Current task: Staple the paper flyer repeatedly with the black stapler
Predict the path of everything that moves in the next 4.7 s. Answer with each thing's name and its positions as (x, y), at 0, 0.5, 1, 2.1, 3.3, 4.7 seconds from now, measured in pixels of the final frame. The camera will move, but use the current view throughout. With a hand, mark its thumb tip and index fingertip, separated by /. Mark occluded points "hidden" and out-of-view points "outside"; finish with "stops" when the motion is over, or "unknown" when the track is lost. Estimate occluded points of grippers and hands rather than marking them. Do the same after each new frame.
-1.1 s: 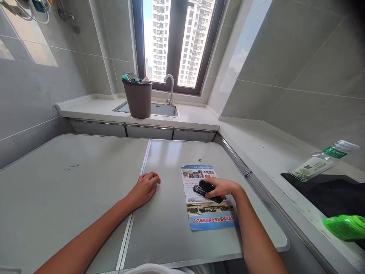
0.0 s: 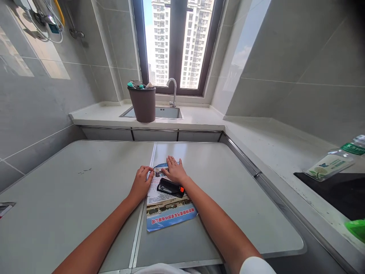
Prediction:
black stapler: (171, 188) (171, 188) (171, 188) (190, 188) (184, 186) (183, 186)
printed paper flyer: (169, 198) (191, 196) (193, 200) stops
left hand: (153, 172)/(155, 173) (161, 182)/(164, 181) (170, 198)/(177, 187) (172, 196)/(176, 186) (170, 195)/(175, 187) (172, 191)/(172, 189)
right hand: (162, 168)/(166, 158) (185, 169)/(188, 160) (194, 165)/(192, 161) (201, 195)/(195, 185) (189, 195)/(185, 186) (187, 199)/(178, 185)

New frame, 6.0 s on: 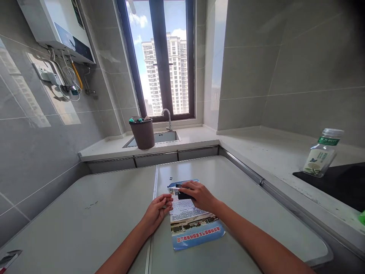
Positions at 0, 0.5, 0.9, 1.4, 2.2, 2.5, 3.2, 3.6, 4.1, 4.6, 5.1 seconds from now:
black stapler: (184, 192) (187, 207) (185, 210) (184, 212) (191, 208) (191, 208) (191, 208) (187, 206) (185, 206) stops
left hand: (169, 198)/(170, 196) (169, 203)/(170, 195) (175, 205)/(176, 200) (178, 214)/(177, 204) (164, 196)/(163, 196) (167, 186)/(170, 182) (165, 193)/(164, 196) (167, 196)/(167, 199) (172, 205)/(175, 203) (174, 208)/(176, 207) (171, 209)/(174, 208)
right hand: (190, 195)/(179, 191) (189, 215)/(183, 204) (178, 214)/(173, 205) (177, 215)/(173, 214) (210, 181)/(210, 180) (209, 180)/(208, 181) (200, 179)/(201, 182) (192, 217)/(187, 206) (188, 214)/(185, 206) (188, 214)/(185, 206) (187, 211)/(188, 204)

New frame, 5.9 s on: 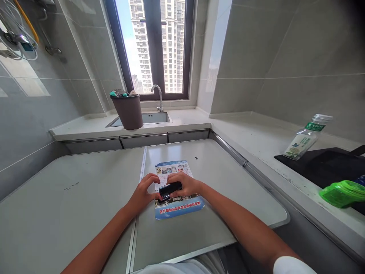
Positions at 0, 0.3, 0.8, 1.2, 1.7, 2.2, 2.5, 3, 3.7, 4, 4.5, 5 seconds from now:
black stapler: (171, 190) (188, 166) (199, 169) (202, 170) (196, 171) (195, 172) (194, 172) (191, 174) (190, 174) (190, 175) (187, 176) (202, 167)
left hand: (162, 192)/(159, 187) (166, 194)/(167, 183) (167, 198)/(168, 184) (166, 198)/(167, 184) (167, 201)/(168, 186) (167, 201)/(167, 187) (166, 202)/(167, 187) (169, 204)/(170, 189) stops
right hand: (169, 200)/(170, 191) (187, 170)/(190, 167) (199, 172)/(199, 170) (203, 173)/(202, 171) (198, 176)/(194, 173) (192, 179)/(191, 175) (194, 178)/(190, 176) (190, 180)/(187, 177) (189, 179)/(188, 177) (190, 180)/(188, 177) (182, 190)/(185, 177) (204, 171)/(204, 168)

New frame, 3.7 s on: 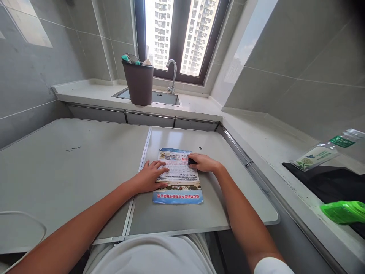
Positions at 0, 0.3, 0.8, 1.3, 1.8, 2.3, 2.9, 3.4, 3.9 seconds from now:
black stapler: (192, 161) (192, 162) (189, 163) (206, 157) (171, 167) (197, 171) (171, 172) stops
printed paper flyer: (177, 176) (177, 176) (177, 176) (177, 176) (180, 180) (202, 181) (201, 181) (175, 183) (178, 179)
small staple strips: (200, 148) (200, 148) (200, 148) (200, 148) (200, 148) (200, 148) (200, 148) (178, 146) (153, 144)
left hand: (167, 185)/(170, 171) (168, 185)/(170, 171) (168, 186)/(169, 172) (167, 185)/(169, 171) (155, 168)/(163, 168) (155, 172)/(164, 171) (150, 166)/(158, 165) (151, 160)/(155, 159) (149, 158)/(154, 157)
right hand: (190, 166)/(190, 164) (191, 167)/(189, 164) (181, 175)/(186, 163) (206, 161)/(207, 158) (171, 169)/(171, 168) (195, 178)/(194, 169) (195, 155)/(199, 146) (167, 152)/(172, 144) (170, 152)/(180, 144)

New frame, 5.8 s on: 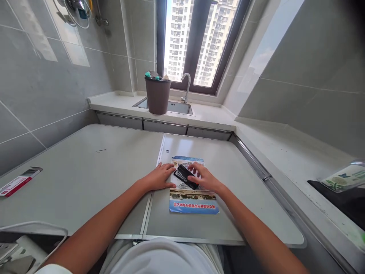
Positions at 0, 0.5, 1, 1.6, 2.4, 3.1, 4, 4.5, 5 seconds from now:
black stapler: (186, 177) (189, 175) (189, 175) (189, 175) (187, 171) (189, 169) (191, 174) stops
left hand: (175, 188)/(178, 172) (177, 182)/(177, 175) (178, 178)/(177, 175) (178, 178)/(176, 174) (177, 168)/(177, 162) (174, 167)/(175, 165) (185, 180)/(184, 176) (185, 185)/(182, 178) (170, 164)/(168, 166)
right hand: (187, 177)/(187, 172) (192, 178)/(190, 171) (204, 172)/(200, 176) (199, 169)/(197, 170) (197, 175)/(186, 173) (198, 172)/(192, 167) (191, 175)/(191, 167) (188, 188)/(181, 186) (217, 160)/(216, 160)

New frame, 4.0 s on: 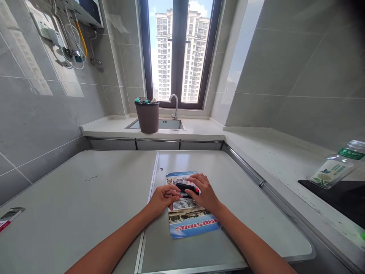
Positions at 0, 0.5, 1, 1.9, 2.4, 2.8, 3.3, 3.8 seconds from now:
black stapler: (188, 190) (185, 190) (185, 190) (185, 190) (185, 190) (185, 191) (182, 196) (183, 198)
left hand: (180, 197)/(180, 193) (181, 203)/(178, 196) (165, 181)/(164, 184) (157, 179)/(161, 181) (162, 186)/(165, 187) (165, 186)/(167, 189) (170, 195)/(174, 192) (171, 201)/(175, 199)
right hand: (187, 191)/(186, 182) (184, 206)/(177, 205) (212, 171)/(211, 171) (207, 178)/(204, 173) (201, 176)/(198, 176) (185, 194)/(183, 185) (182, 202)/(179, 192) (183, 203)/(180, 193)

